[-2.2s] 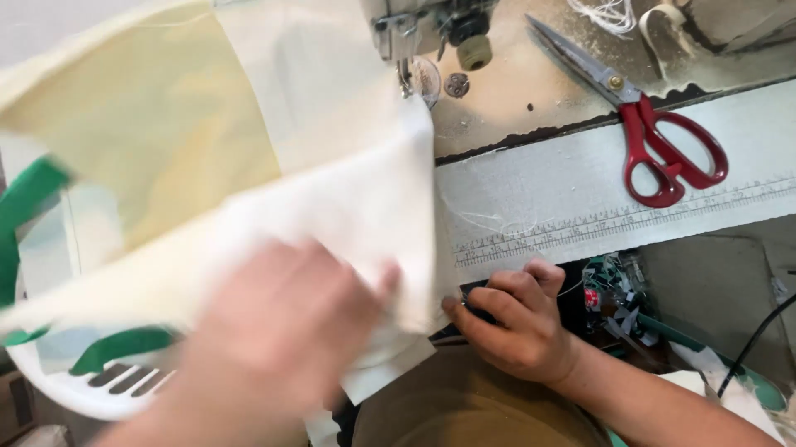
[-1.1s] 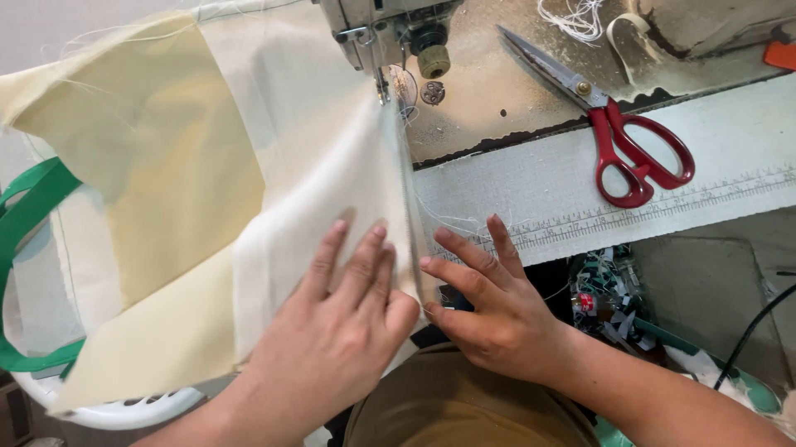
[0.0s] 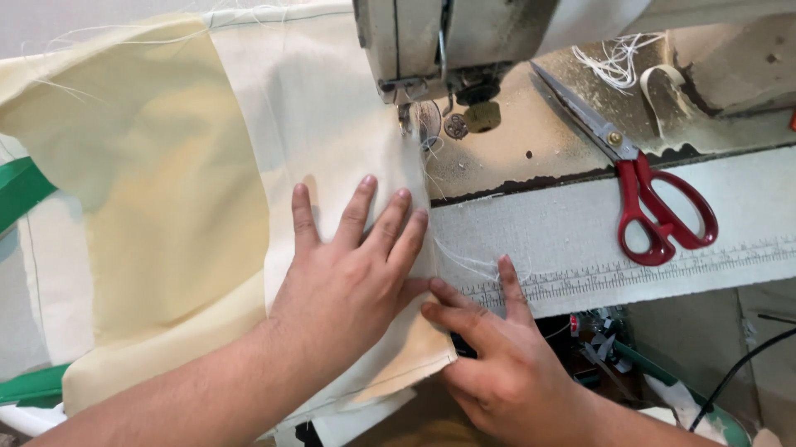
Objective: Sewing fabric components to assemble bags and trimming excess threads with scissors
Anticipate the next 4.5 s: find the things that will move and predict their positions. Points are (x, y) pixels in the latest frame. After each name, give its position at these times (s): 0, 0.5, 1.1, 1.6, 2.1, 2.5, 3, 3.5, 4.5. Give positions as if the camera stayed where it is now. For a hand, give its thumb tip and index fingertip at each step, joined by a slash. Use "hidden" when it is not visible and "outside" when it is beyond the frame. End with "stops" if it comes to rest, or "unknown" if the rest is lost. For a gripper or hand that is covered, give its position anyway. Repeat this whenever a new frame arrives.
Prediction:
cream and white fabric bag with green handles: (236, 223) (240, 175) (221, 165) (206, 178) (197, 197) (211, 204) (214, 214) (147, 212) (102, 214)
left hand: (429, 284)/(419, 210) (422, 224)/(391, 177) (417, 173)/(382, 103) (417, 182)/(378, 41) (192, 332)/(135, 211) (1, 362)/(33, 335) outside (213, 296)/(123, 287) (319, 428)/(251, 361)
right hand: (448, 363)/(456, 379) (432, 300)/(436, 305) (470, 221)/(460, 203) (620, 72)/(592, 61) unknown

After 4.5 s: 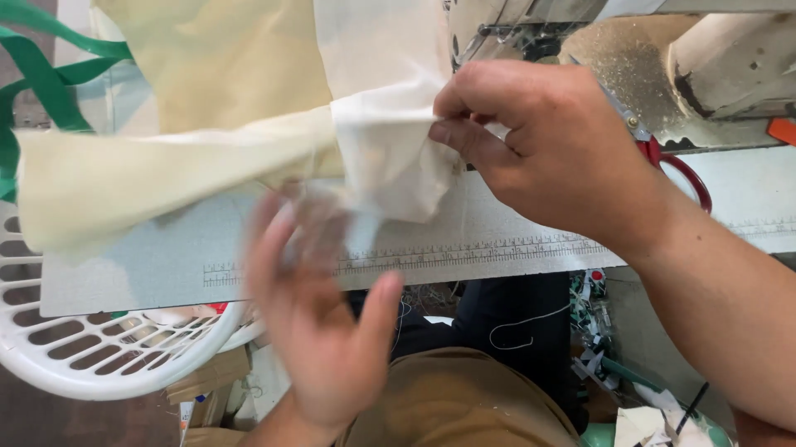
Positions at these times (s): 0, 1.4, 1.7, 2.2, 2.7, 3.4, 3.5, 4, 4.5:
cream and white fabric bag with green handles: (255, 99) (287, 178) (290, 145) (295, 137) (297, 134) (287, 127) (288, 129) (294, 119) (305, 106)
right hand: (436, 126)/(448, 126) (459, 270)/(460, 259) (473, 267)/(465, 276) (474, 267)/(465, 276) (484, 268)/(473, 275) (489, 129)/(465, 109) (484, 130)/(459, 110) (473, 130)/(459, 102) (480, 189)/(470, 191)

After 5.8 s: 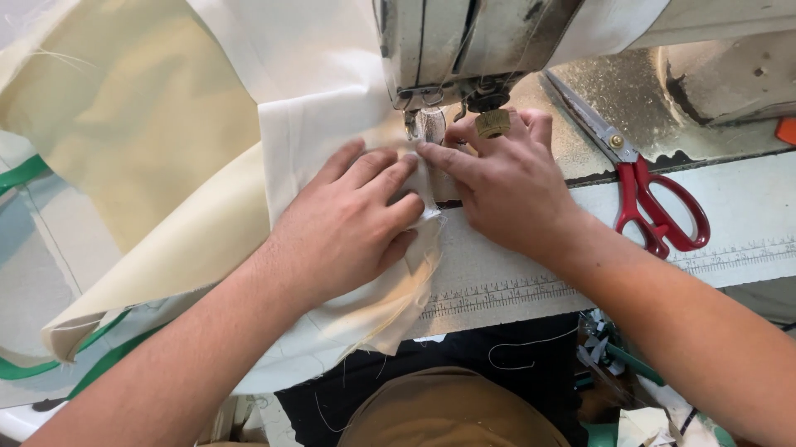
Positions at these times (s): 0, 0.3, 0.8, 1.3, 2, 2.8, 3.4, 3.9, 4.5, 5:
cream and white fabric bag with green handles: (224, 168) (224, 169) (215, 164) (219, 155) (226, 151) (222, 141) (217, 136) (224, 135) (223, 134) (222, 129)
left hand: (415, 229)/(401, 212) (416, 240)/(412, 172) (418, 228)/(413, 159) (396, 201)/(411, 185) (411, 199)/(414, 159) (417, 192)/(403, 147) (404, 194)/(399, 185) (405, 183)/(399, 187) (408, 208)/(398, 191) (407, 178)/(405, 161)
right hand: (459, 167)/(420, 145) (452, 167)/(421, 146) (434, 164)/(419, 120) (434, 225)/(430, 227) (435, 237)/(439, 247) (426, 218)/(431, 225) (428, 226)/(427, 219) (426, 230)/(429, 223) (422, 247)/(438, 238) (422, 227)/(423, 209)

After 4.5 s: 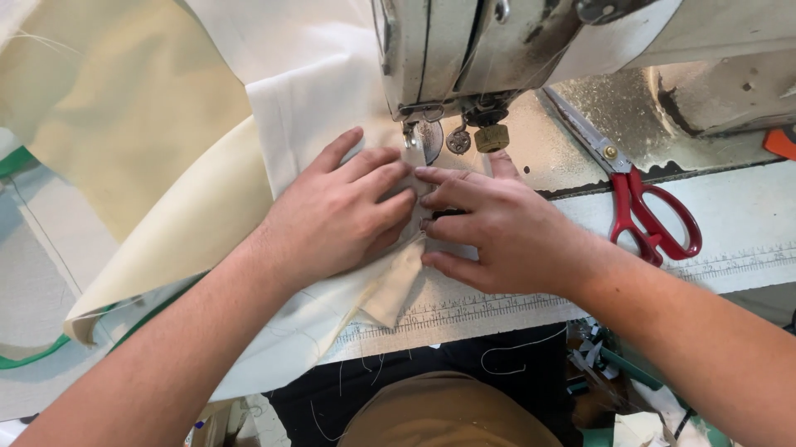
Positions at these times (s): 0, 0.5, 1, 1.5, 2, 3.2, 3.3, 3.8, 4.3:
cream and white fabric bag with green handles: (224, 143) (223, 137) (223, 136) (228, 136) (218, 131) (208, 147) (205, 149) (218, 184) (220, 189)
left hand: (409, 217)/(400, 201) (408, 188)/(407, 171) (395, 171)/(387, 176) (409, 195)/(408, 179) (405, 184)/(402, 162) (405, 175)/(375, 125) (303, 208)/(264, 120) outside/(29, 328) outside
right hand: (423, 257)/(439, 247) (424, 238)/(425, 219) (420, 232)/(433, 222) (421, 242)/(422, 216) (415, 217)/(416, 182) (634, 234)/(645, 199) (637, 229)/(648, 194) (640, 221)/(646, 196) (636, 218)/(644, 193)

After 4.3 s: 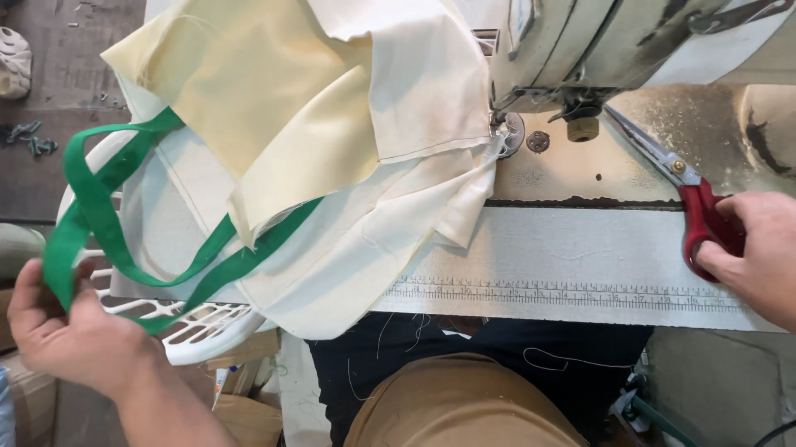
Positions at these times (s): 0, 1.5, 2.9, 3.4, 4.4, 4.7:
cream and white fabric bag with green handles: (317, 149) (323, 114) (321, 126) (315, 126) (310, 120) (310, 120)
red-handled scissors: (693, 185) (637, 207) (611, 209) (618, 205) (616, 191) (613, 194)
left hand: (99, 277)/(50, 262) (448, 140)/(443, 136) (465, 155)/(473, 153) (481, 164)/(475, 133) stops
right hand: (698, 244)/(711, 222) (626, 277)/(674, 282) (612, 269)/(666, 272) (604, 267)/(677, 279) (602, 245)/(681, 233) (610, 243)/(679, 238)

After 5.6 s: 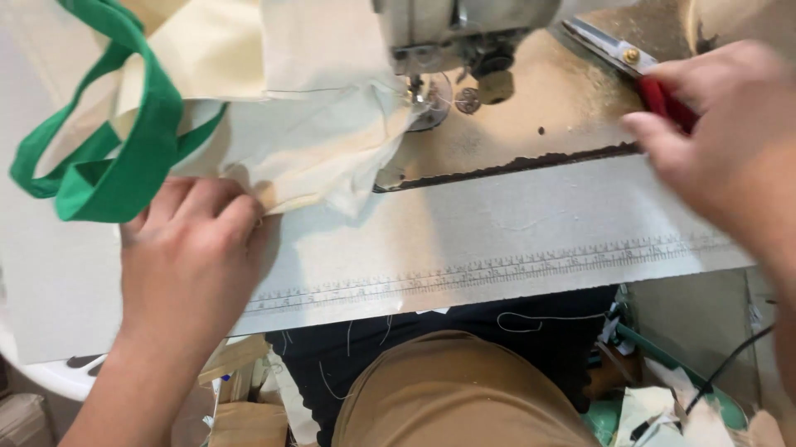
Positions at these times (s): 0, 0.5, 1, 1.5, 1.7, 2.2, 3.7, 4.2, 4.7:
cream and white fabric bag with green handles: (236, 75) (165, 93) (196, 136) (209, 162) (209, 141) (206, 158) (229, 192) (221, 162) (220, 152)
left hand: (263, 210)/(248, 222) (253, 215)/(276, 215) (130, 175)/(282, 103) (407, 251)/(415, 211) (341, 168)/(350, 126) (245, 150)/(264, 160) (441, 181)/(407, 126) (431, 186)/(387, 115) (415, 170)/(382, 118)
right hand: (618, 127)/(645, 86) (341, 162)/(351, 164) (416, 160)/(404, 152) (428, 234)/(421, 221) (423, 221)/(413, 153) (433, 237)/(408, 199) (431, 119)/(418, 117) (413, 122)/(418, 131) (413, 162)/(399, 154)

